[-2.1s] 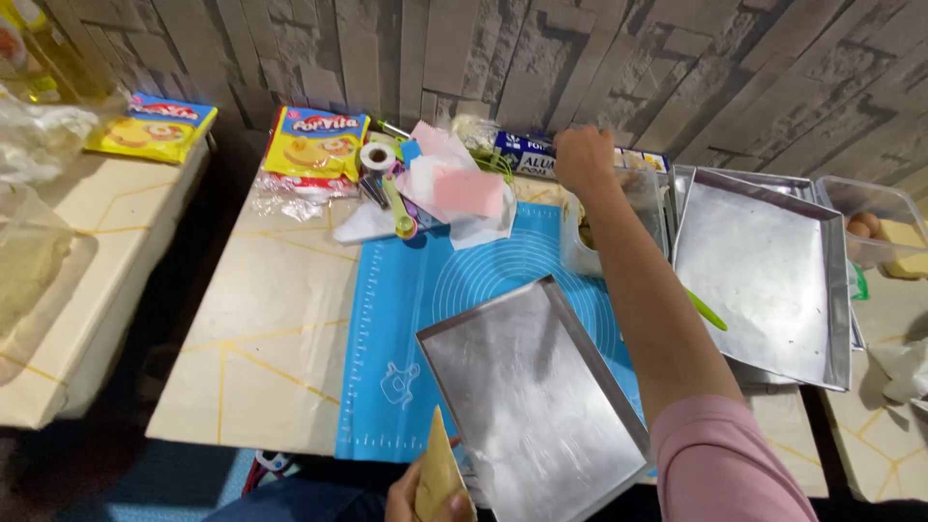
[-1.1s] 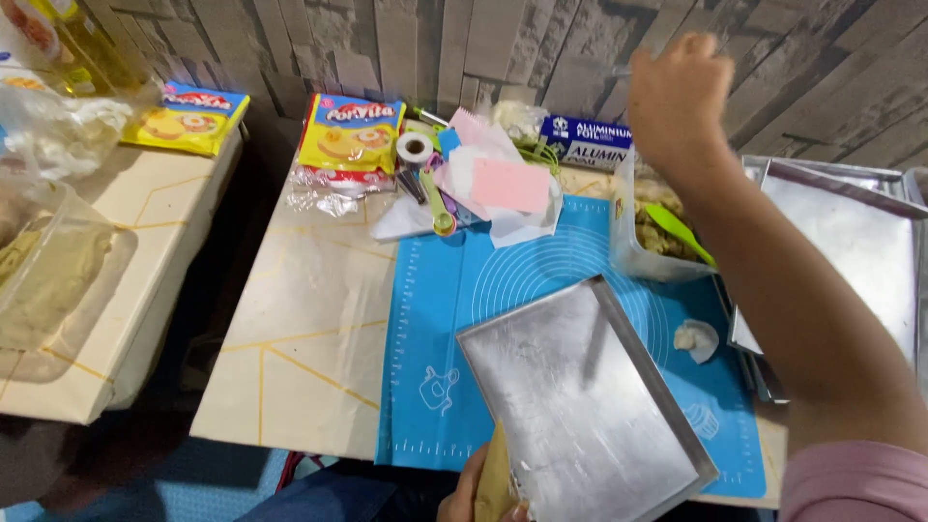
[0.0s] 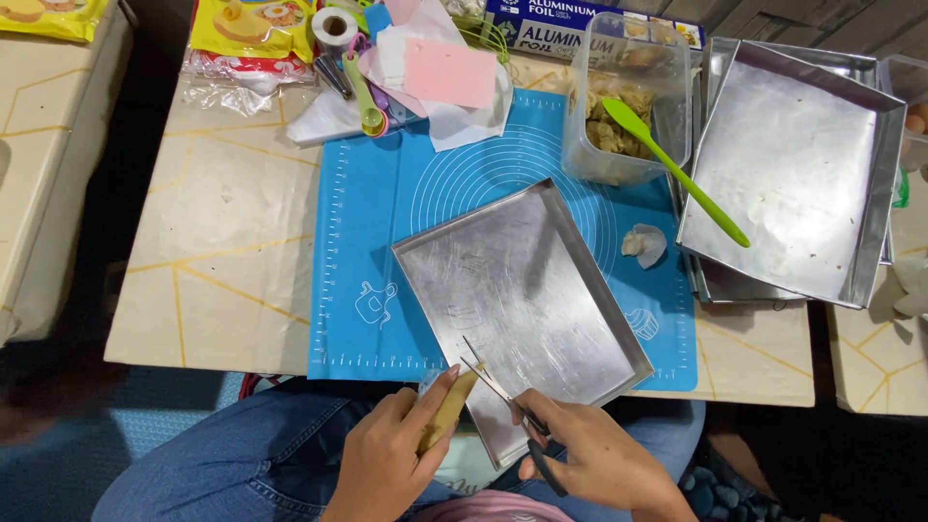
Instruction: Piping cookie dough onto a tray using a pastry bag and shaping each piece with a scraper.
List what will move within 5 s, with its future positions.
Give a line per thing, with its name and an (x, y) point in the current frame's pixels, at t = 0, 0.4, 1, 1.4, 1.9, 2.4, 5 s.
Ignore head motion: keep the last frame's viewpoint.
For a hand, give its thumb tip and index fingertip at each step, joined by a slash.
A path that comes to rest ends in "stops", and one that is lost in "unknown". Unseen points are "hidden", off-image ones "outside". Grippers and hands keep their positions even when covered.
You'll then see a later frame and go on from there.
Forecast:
dough-filled piping bag: (448, 410) (445, 415) (444, 414) (446, 411) (407, 402) (373, 409) (396, 381)
black-handled scissors: (515, 410) (511, 397) (511, 401) (516, 402) (558, 315) (521, 286) (521, 286)
left hand: (444, 429)/(447, 370) (445, 434)/(450, 369) (440, 433)/(450, 370) (444, 431)/(449, 367) (427, 414)/(401, 350) (384, 402)/(367, 349) (394, 364)/(393, 350)
right hand: (509, 467)/(518, 430) (509, 447)/(512, 416) (515, 445)/(511, 420) (530, 432)/(515, 425) (572, 354)/(590, 305) (483, 349)/(474, 334) outside

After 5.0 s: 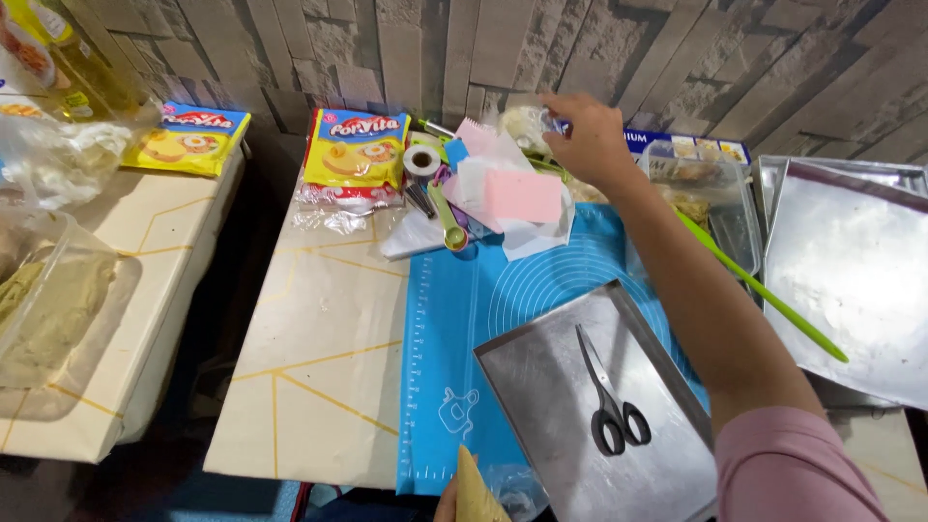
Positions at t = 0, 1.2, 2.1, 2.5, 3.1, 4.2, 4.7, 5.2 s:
dough-filled piping bag: (476, 496) outside outside outside (484, 501) (502, 520) stops
left hand: (475, 478)/(469, 459) outside/(473, 469) outside/(474, 468) outside/(482, 476) (484, 502)/(478, 467) (522, 519)/(487, 463) stops
right hand: (547, 133)/(538, 98) (556, 450)/(560, 458) (554, 460)/(538, 437) (558, 456)/(544, 442) (556, 105)/(558, 75) unknown

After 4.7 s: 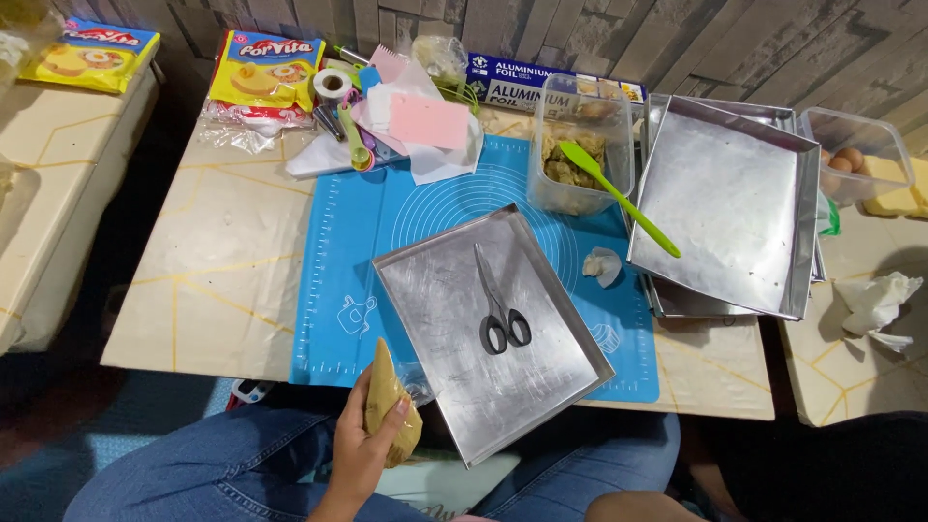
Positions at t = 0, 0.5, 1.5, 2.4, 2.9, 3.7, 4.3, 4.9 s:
dough-filled piping bag: (390, 405) (391, 405) (395, 414) (375, 421) (390, 407) (425, 302) (413, 299) (411, 299)
black-handled scissors: (497, 307) (497, 307) (516, 212) (484, 179) stops
left hand: (403, 399)/(382, 360) (405, 402)/(384, 363) (411, 415)/(394, 371) (377, 416)/(389, 385) (336, 465)/(378, 360) (443, 424)/(429, 366) (446, 425)/(420, 361) (447, 426)/(420, 361)

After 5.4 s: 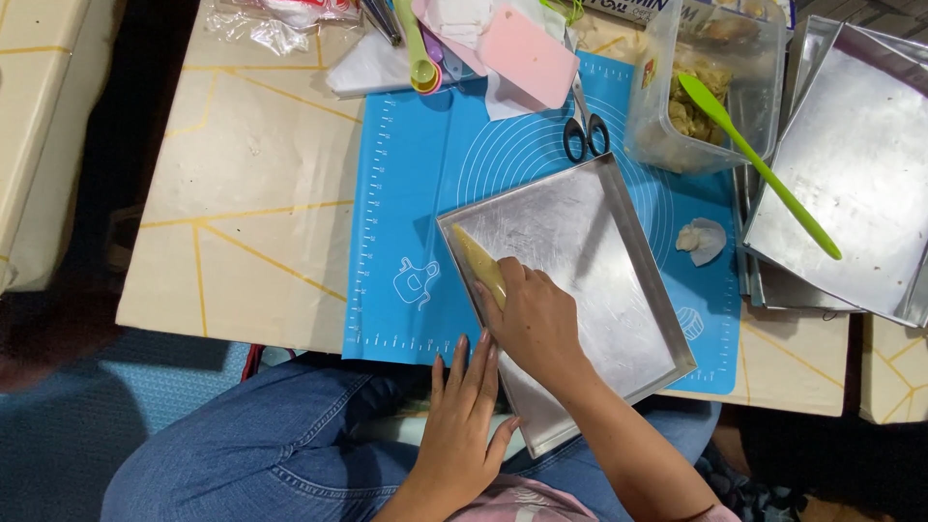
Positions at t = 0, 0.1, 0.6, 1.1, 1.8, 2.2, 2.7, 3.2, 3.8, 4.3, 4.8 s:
dough-filled piping bag: (481, 265) (481, 266) (481, 265) (482, 268) (484, 272) (487, 276) (490, 282) (493, 287) (493, 290) (498, 285) (536, 276)
right hand: (481, 285)/(500, 275) (481, 285)/(500, 276) (483, 287)/(500, 281) (487, 291)/(503, 284) (491, 294)/(505, 288) (495, 299)/(507, 294) (495, 302)/(508, 296) (498, 307)/(511, 303) (500, 310)/(511, 306) (501, 302)/(522, 301) (541, 296)/(548, 275)

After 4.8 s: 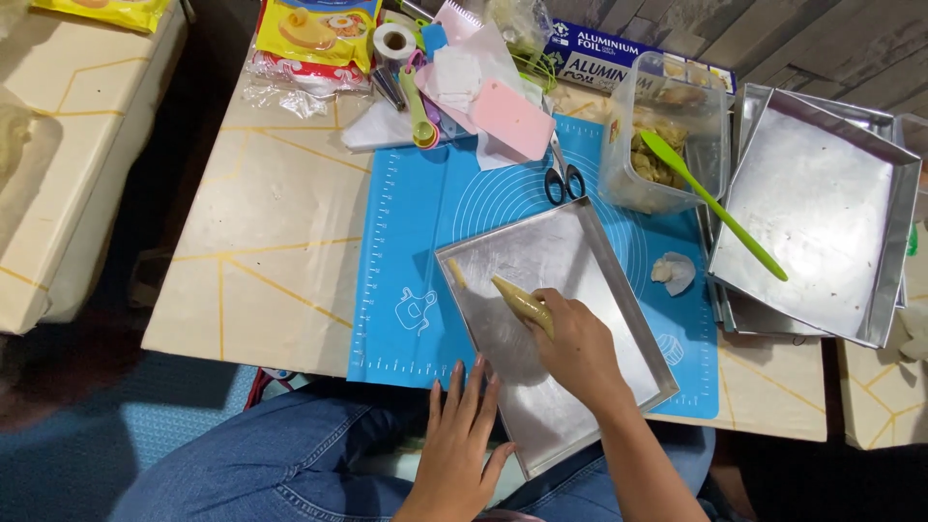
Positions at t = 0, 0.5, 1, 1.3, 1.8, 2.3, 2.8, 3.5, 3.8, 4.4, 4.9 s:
dough-filled piping bag: (525, 304) (501, 283) (494, 277) (493, 277) (491, 277) (491, 277) (491, 277) (491, 280) (491, 282) (494, 285) (495, 288)
right hand: (530, 322)/(535, 303) (501, 299)/(519, 296) (493, 293)/(515, 293) (493, 292)/(515, 294) (493, 293)/(514, 293) (491, 292)/(513, 292) (491, 293)/(513, 295) (492, 295)/(513, 298) (492, 296)/(514, 299) (495, 299)/(516, 302) (498, 301)/(517, 306)

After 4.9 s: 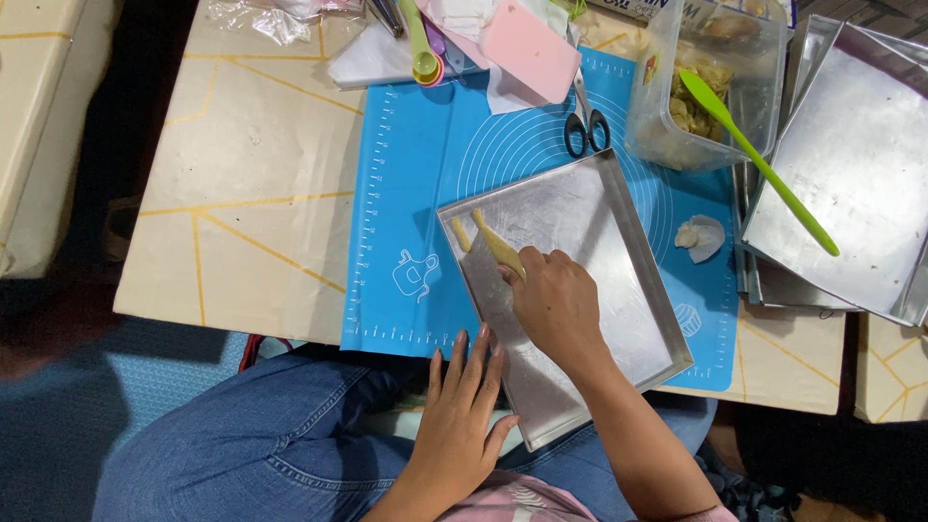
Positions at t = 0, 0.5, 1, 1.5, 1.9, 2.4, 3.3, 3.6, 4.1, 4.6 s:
dough-filled piping bag: (503, 251) (505, 255) (508, 258) (508, 261) (508, 263) (508, 262) (556, 254) (551, 256) (522, 233) (519, 225)
right hand: (506, 266)/(526, 271) (509, 270)/(526, 271) (511, 273)/(528, 277) (514, 275)/(530, 280) (514, 277)/(530, 283) (514, 278)/(529, 281) (559, 278)/(569, 256) (556, 269)/(560, 258) (535, 248)/(542, 242) (526, 241)/(540, 241)

